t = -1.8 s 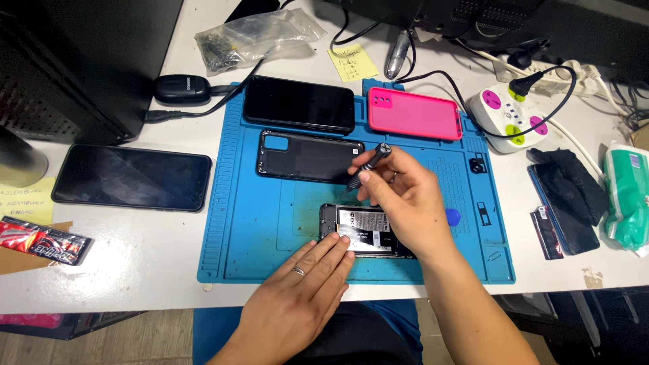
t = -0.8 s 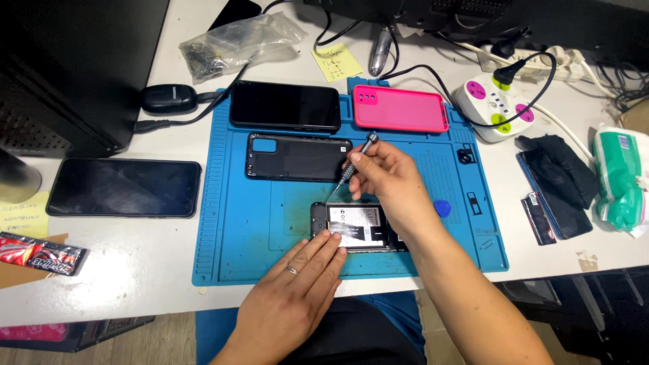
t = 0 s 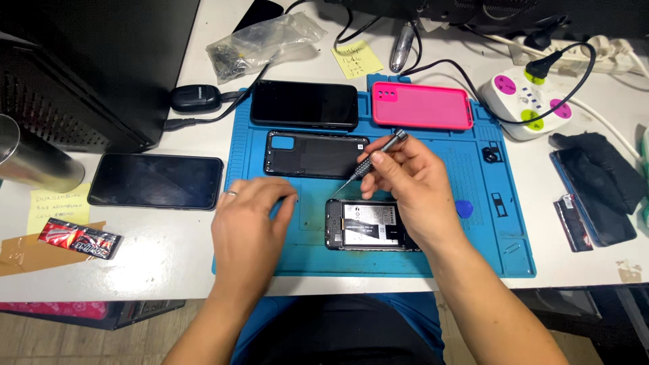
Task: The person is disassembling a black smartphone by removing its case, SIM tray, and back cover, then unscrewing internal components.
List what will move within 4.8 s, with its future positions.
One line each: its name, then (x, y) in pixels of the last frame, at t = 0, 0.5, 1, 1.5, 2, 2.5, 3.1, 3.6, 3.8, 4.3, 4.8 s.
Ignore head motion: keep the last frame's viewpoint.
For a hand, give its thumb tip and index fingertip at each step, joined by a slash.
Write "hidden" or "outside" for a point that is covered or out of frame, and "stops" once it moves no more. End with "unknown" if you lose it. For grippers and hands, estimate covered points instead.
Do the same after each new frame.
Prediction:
precision screwdriver: (366, 165) (371, 163) (351, 180) (348, 183) (346, 186) (340, 193) (335, 192) (339, 190) (339, 190) (339, 185) (337, 191)
left hand: (293, 198)/(296, 196) (279, 198)/(283, 196) (337, 267)/(337, 251) stops
right hand: (374, 154)/(368, 147) (377, 157)/(372, 146) (344, 187)/(347, 180) (341, 189)/(344, 182) (338, 193)/(339, 185) (341, 197)/(330, 192) (332, 197)/(329, 184) (340, 190)/(343, 184) (338, 189)/(330, 188) (337, 189)/(329, 179) (335, 195)/(325, 188)

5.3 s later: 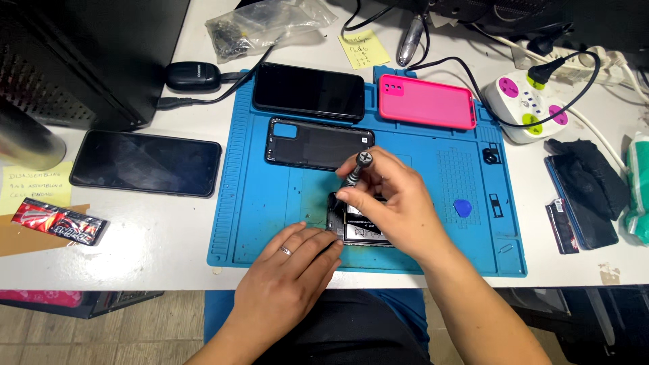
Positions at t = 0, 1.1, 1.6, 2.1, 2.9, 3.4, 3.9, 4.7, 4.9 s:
precision screwdriver: (352, 178) (357, 177) (351, 185) (351, 180) (363, 171) (354, 184) stops
right hand: (340, 191)/(340, 175) (344, 188)/(343, 177) (348, 192)/(333, 176) (354, 186)/(342, 168) (351, 181)/(350, 169) (343, 191)/(340, 188) stops

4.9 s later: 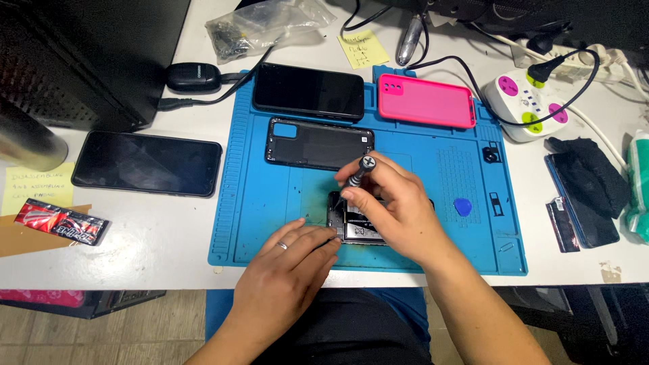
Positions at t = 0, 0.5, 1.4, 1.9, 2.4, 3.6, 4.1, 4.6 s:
precision screwdriver: (355, 179) (352, 182) (351, 176) (356, 176) (362, 217) (364, 184) stops
right hand: (346, 188)/(340, 183) (353, 184)/(337, 172) (347, 187)/(338, 169) (349, 186)/(348, 174) (349, 224)/(353, 210) (356, 187)/(362, 182) (358, 187)/(366, 180) (362, 182)/(367, 176)

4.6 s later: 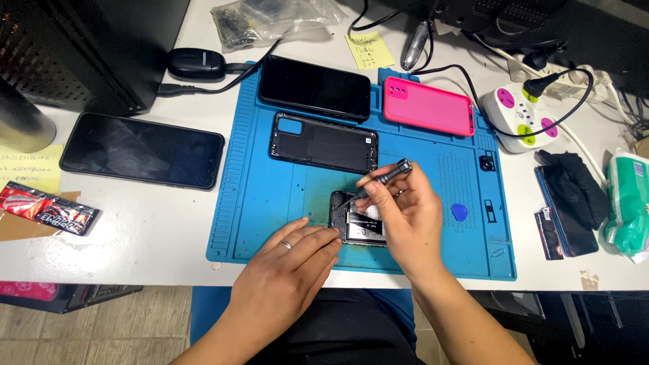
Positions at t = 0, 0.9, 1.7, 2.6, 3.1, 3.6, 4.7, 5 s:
precision screwdriver: (373, 185) (360, 188) (292, 176) (311, 166) (312, 164) (316, 163) (363, 166) (381, 177)
right hand: (369, 183)/(374, 177) (352, 191)/(355, 186) (293, 190)/(296, 181) (309, 178)/(312, 177) (312, 170)/(308, 172) (316, 169)/(313, 172) (351, 178)/(364, 180) (377, 180)/(374, 175)

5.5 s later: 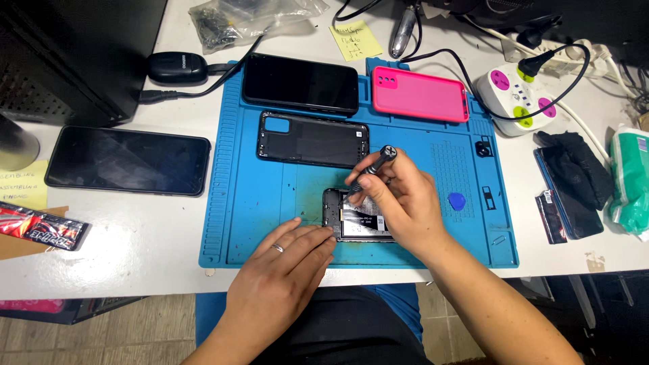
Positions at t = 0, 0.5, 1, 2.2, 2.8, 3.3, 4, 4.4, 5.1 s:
precision screwdriver: (367, 173) (361, 179) (354, 178) (362, 175) (369, 179) (368, 176) (379, 186) (382, 191) (356, 201)
left hand: (332, 259)/(336, 242) (333, 259)/(337, 242) (332, 259)/(336, 243) (333, 259)/(337, 243) (332, 260)/(337, 242) (332, 260)/(336, 242) (332, 259)/(336, 242) (332, 259)/(336, 242) (301, 222)/(300, 218)
right hand: (363, 178)/(360, 172) (364, 183)/(348, 171) (360, 178)/(346, 173) (362, 178)/(361, 157) (360, 182)/(376, 172) (367, 182)/(369, 163) (371, 191)/(371, 180) (379, 193)/(381, 182) (361, 205)/(357, 194)

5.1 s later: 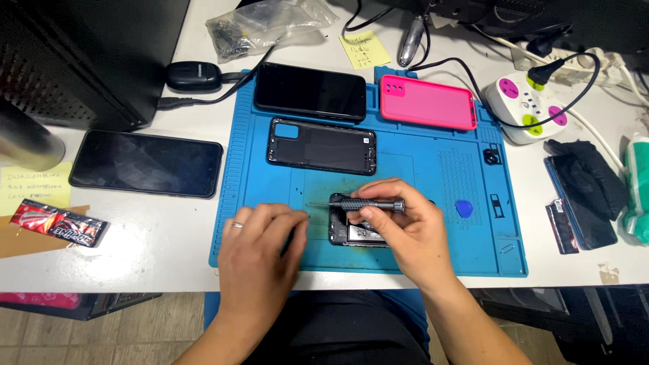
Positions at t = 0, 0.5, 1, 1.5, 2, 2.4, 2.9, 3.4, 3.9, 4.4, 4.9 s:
precision screwdriver: (360, 205) (353, 209) (344, 200) (343, 205) (387, 193) (379, 198) (373, 202) (372, 201) (362, 199) (361, 200) (355, 196)
left hand: (306, 224)/(305, 221) (294, 226)/(306, 205) (281, 227)/(294, 207) (284, 230)/(299, 199) (280, 229)/(293, 197) (324, 262)/(333, 242) (321, 263)/(333, 244) stops
right hand: (365, 209)/(362, 198) (356, 215)/(353, 204) (344, 208)/(343, 197) (344, 209)/(344, 205) (379, 201)/(388, 190) (386, 196)/(377, 188) (376, 200)/(371, 196) (374, 200)/(369, 197) (362, 200)/(366, 189) (358, 200)/(366, 194) (356, 197)/(343, 183)

